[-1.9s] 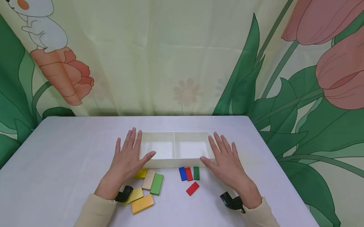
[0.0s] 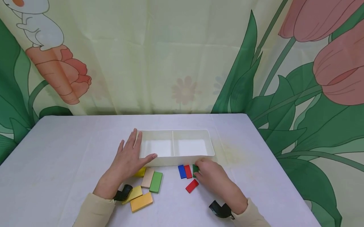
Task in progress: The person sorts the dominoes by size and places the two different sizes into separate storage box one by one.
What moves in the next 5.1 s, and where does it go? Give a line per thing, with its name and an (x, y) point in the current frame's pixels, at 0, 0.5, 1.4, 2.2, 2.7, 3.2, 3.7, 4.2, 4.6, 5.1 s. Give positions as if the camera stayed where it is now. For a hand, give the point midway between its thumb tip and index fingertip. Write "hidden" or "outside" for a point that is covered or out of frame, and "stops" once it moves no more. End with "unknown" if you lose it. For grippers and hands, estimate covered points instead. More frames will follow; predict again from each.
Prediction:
small dark green domino: (196, 170) (193, 172) (194, 172) (192, 163) (193, 151) (188, 144) (183, 145) (178, 145) stops
right hand: (197, 173) (193, 176) (196, 175) (193, 167) (194, 155) (189, 147) (184, 147) (180, 146) (182, 145) (182, 143)

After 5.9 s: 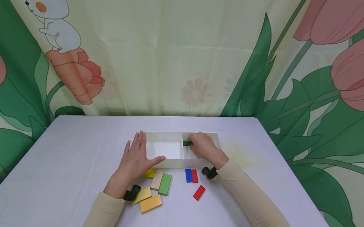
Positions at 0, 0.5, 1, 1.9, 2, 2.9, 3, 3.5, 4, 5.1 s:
right hand: (191, 146) (193, 146) (199, 147) (200, 166) (198, 169) (196, 177) (195, 178) (197, 176) (197, 177) (194, 176)

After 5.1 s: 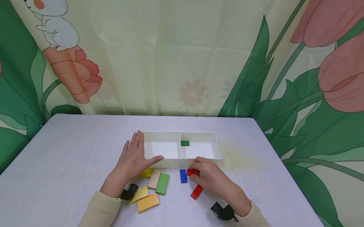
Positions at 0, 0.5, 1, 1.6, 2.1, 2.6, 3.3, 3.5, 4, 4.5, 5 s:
small red domino: (193, 172) (194, 161) (193, 149) (189, 148) (185, 147) stops
right hand: (191, 176) (193, 165) (192, 152) (188, 151) (185, 149) (182, 147) (184, 148) (184, 147) (188, 147) (195, 151) (192, 164)

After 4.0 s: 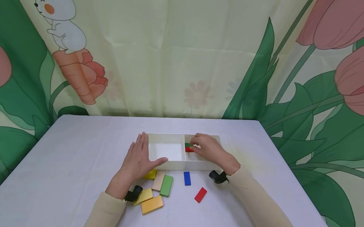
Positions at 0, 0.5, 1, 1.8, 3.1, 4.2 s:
right hand: (192, 149) (199, 153) (196, 166) (192, 176) (189, 180) (186, 183)

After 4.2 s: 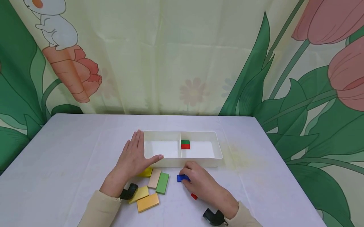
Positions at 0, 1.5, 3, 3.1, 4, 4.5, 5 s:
small blue domino: (183, 178) (193, 150) (185, 150) stops
right hand: (182, 181) (193, 153) (185, 152) (185, 151) (190, 149) (197, 157) (198, 174)

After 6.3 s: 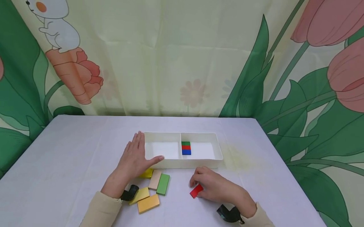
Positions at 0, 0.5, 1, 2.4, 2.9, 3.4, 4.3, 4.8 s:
small red domino: (196, 191) (195, 187) (194, 185) (196, 157) (194, 150) (190, 151) (186, 156) (187, 157)
right hand: (195, 194) (193, 192) (193, 189) (195, 161) (193, 152) (189, 155) (186, 156) (188, 152)

